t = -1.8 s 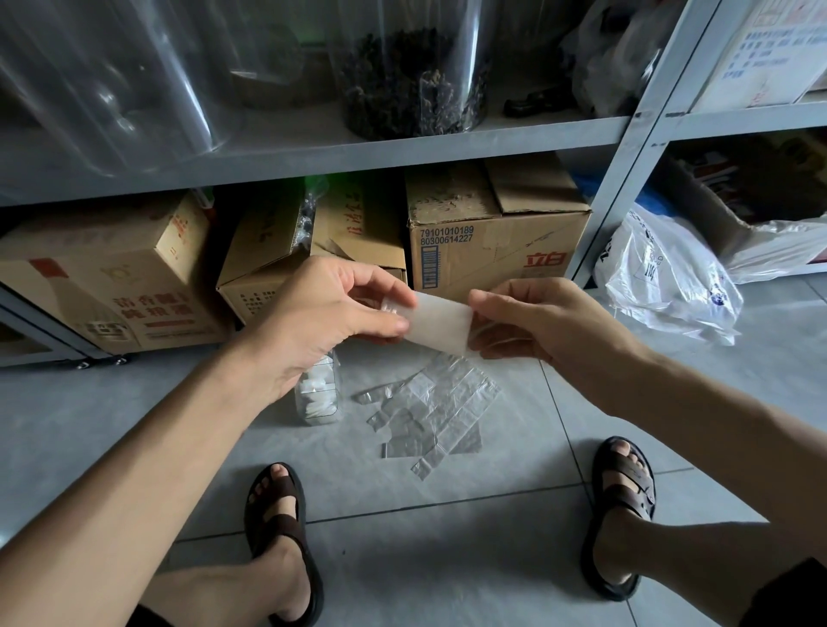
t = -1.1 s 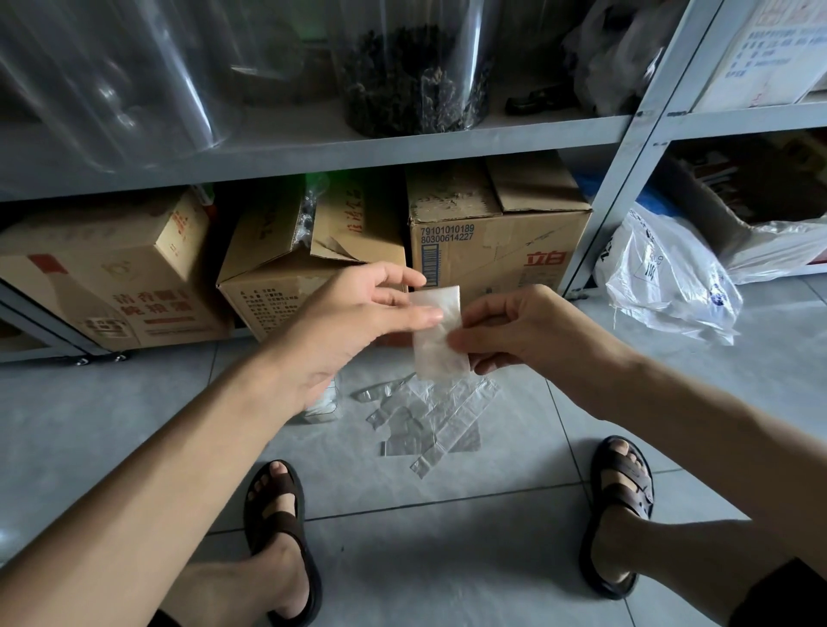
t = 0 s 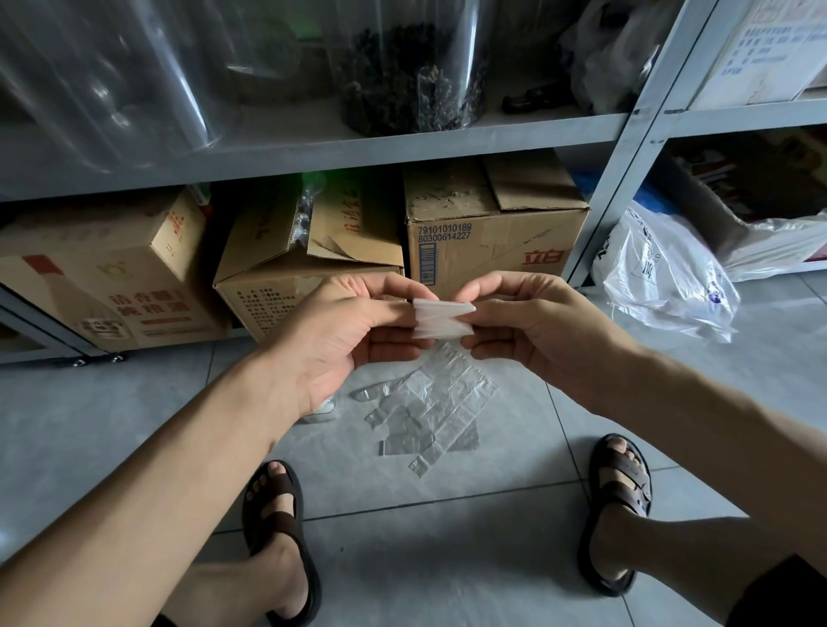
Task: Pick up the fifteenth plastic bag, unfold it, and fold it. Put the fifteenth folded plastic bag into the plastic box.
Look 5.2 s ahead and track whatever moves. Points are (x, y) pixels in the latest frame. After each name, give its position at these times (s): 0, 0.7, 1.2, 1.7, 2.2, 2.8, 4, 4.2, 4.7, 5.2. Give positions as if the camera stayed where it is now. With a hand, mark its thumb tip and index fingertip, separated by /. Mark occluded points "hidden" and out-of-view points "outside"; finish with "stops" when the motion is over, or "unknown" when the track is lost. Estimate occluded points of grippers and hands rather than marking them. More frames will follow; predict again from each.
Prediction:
translucent plastic bag: (442, 318) (446, 330) (445, 340) (433, 330) (365, 332) (327, 373) (307, 376) stops
translucent plastic bag: (443, 402) (443, 402) (443, 402) (443, 402) (443, 402) (443, 402) (443, 402) (443, 402) (442, 406) (450, 361)
left hand: (426, 317)/(438, 309) (437, 308)/(448, 319) (434, 337)/(444, 325) (432, 340)/(425, 320) (342, 355)/(343, 329) (265, 381)/(269, 367) (287, 395)/(286, 393) (292, 383)/(287, 374) (357, 391)/(360, 389) (364, 385)/(365, 377)
right hand: (466, 316)/(461, 309) (467, 319)/(457, 320) (451, 328)/(448, 329) (438, 341)/(443, 326) (373, 349)/(375, 329) (322, 379)/(310, 382) (321, 402)/(309, 386) (371, 382)/(366, 370) (469, 392)/(486, 380) (451, 372)/(463, 374)

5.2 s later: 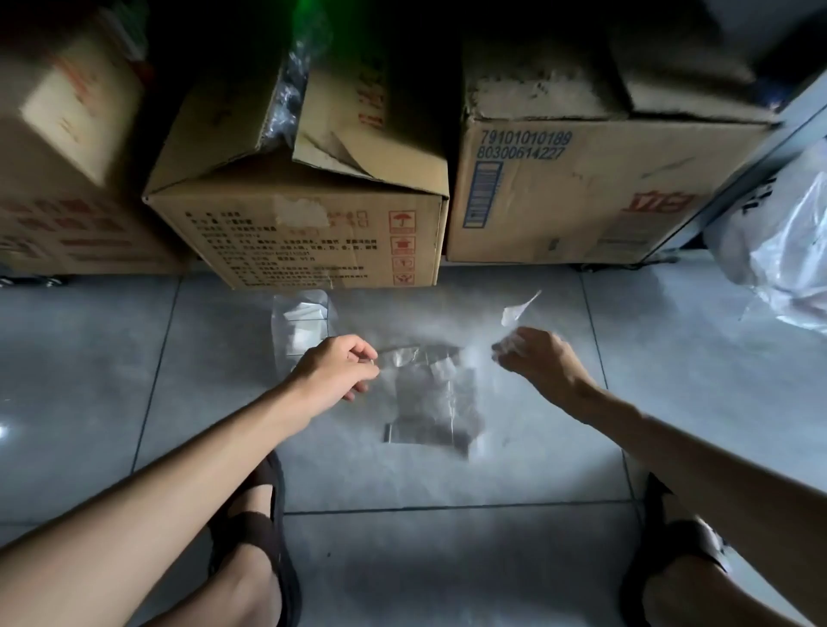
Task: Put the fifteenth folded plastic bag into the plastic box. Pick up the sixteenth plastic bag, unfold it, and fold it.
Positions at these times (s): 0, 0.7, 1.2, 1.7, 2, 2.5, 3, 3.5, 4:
translucent plastic bag: (498, 343) hidden (562, 500) (690, 374) (661, 314) hidden hidden hidden hidden

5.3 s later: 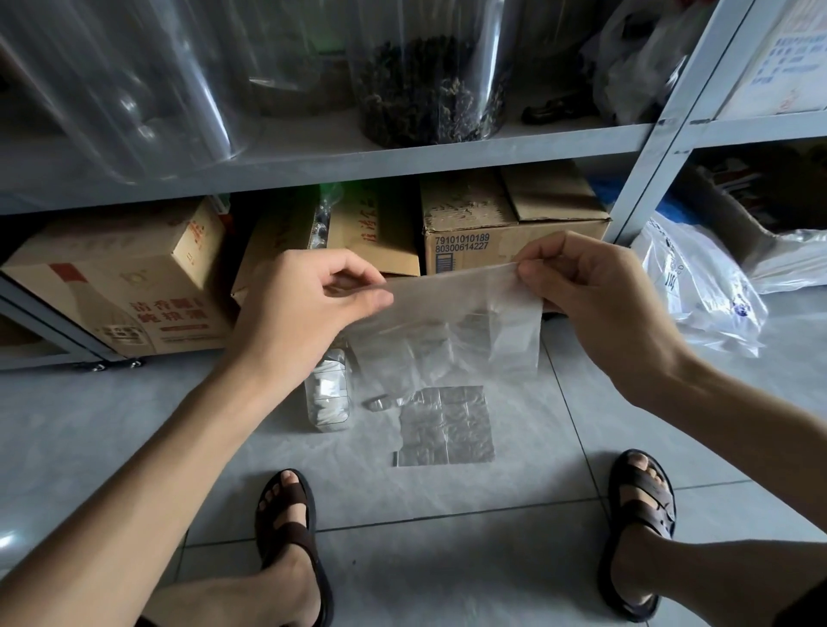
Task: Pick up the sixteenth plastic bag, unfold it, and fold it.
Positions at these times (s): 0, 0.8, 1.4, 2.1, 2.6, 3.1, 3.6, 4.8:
translucent plastic bag: (452, 323) (461, 356) (442, 357) (465, 371) (476, 380) (471, 368) (463, 358) (433, 349)
left hand: (388, 298)/(383, 282) (433, 337)/(440, 334) (415, 324)/(435, 324) (424, 310)/(461, 300) (444, 321)/(459, 288) (430, 298)/(460, 295) (453, 282)/(455, 295) (428, 254)/(439, 269)
right hand: (520, 269)/(513, 268) (485, 308)/(479, 310) (484, 297)/(478, 298) (470, 322)/(463, 307) (463, 336)/(462, 326) (468, 325)/(472, 321) (470, 323)/(463, 320) (457, 329)/(449, 332)

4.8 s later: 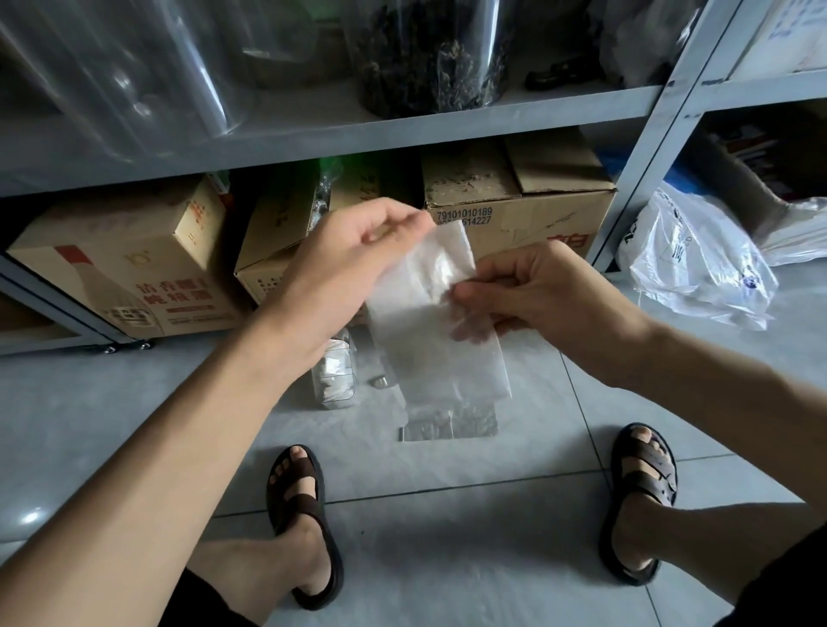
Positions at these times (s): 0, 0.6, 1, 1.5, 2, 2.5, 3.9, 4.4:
translucent plastic bag: (433, 317) (460, 293) (472, 283) (472, 287) (464, 300) (465, 299) (473, 310) (475, 308)
left hand: (426, 221)/(437, 236) (446, 266)/(449, 284) (438, 274)/(453, 292) (453, 278)/(452, 286) (431, 277)/(436, 282) (428, 272)/(436, 273) (401, 298)/(425, 292) (432, 279)/(446, 282)
right hand: (457, 296)/(448, 301) (489, 258)/(478, 264) (500, 250)/(488, 252) (503, 252)/(489, 254) (503, 278)/(492, 278) (509, 270)/(500, 270) (519, 275)/(513, 287) (522, 275)/(508, 286)

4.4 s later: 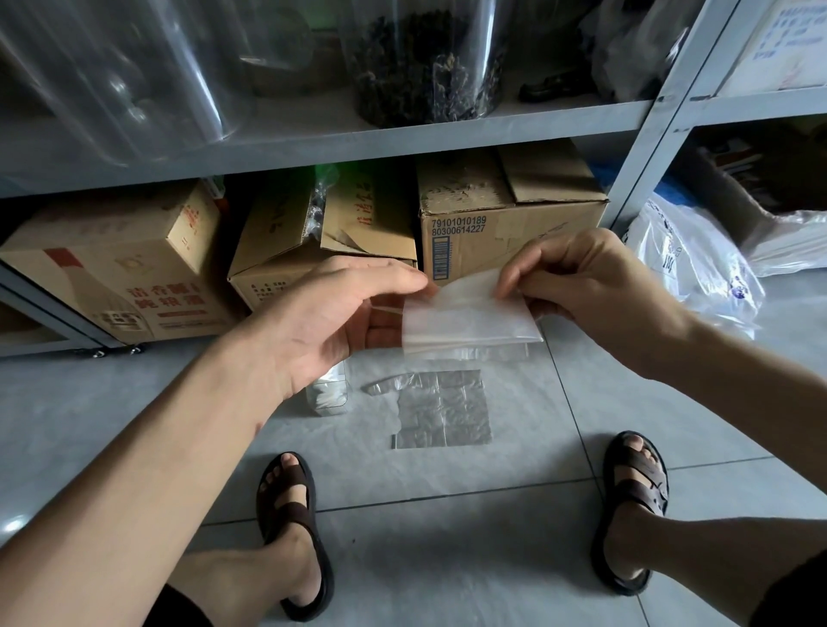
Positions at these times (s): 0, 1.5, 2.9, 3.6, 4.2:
translucent plastic bag: (468, 318) (470, 333) (457, 306) (453, 287) (453, 298)
left hand: (425, 288)/(439, 292) (451, 291)/(450, 292) (433, 298)/(436, 284) (432, 294)/(431, 268) (428, 284)/(430, 269)
right hand: (514, 285)/(500, 296) (475, 291)/(474, 288) (484, 289)/(493, 248) (475, 293)/(478, 273) (475, 290)/(479, 271)

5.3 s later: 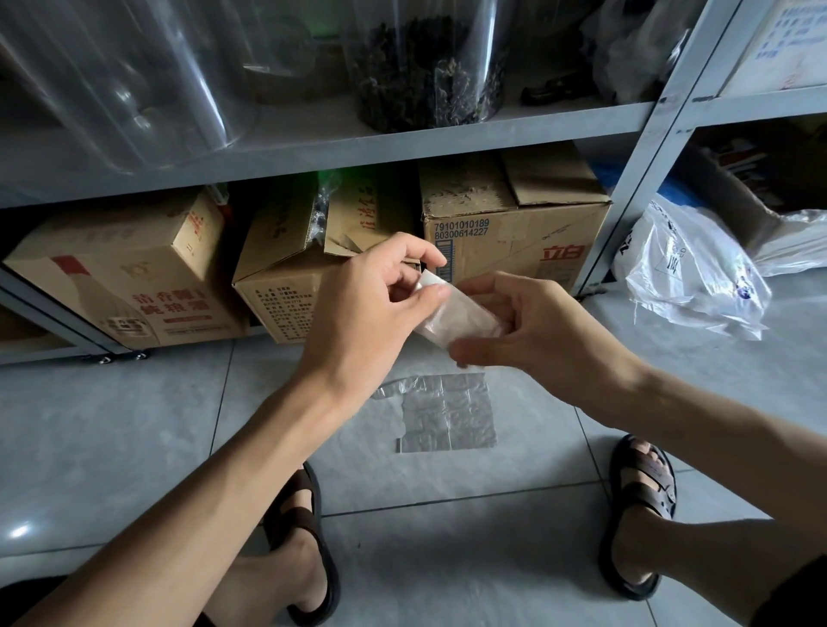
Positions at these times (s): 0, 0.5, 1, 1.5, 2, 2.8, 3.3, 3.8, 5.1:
translucent plastic bag: (459, 314) (455, 298) (446, 320) (449, 307) (453, 304) (462, 323) (468, 325) (464, 318) (306, 327)
left hand: (441, 288)/(441, 269) (441, 297)/(441, 294) (443, 298)/(444, 301) (470, 320)/(455, 300) (449, 318)/(449, 300) (430, 313)/(455, 316) (459, 332)/(455, 317) (452, 331)/(454, 308) (316, 345)/(315, 313)
right hand: (448, 354)/(450, 303) (460, 335)/(454, 307) (465, 322)/(466, 331) (468, 311)/(468, 317) (476, 315)/(473, 310) (486, 307)/(479, 314) (475, 308)/(474, 320) (474, 331)/(475, 311) (321, 342)/(314, 331)

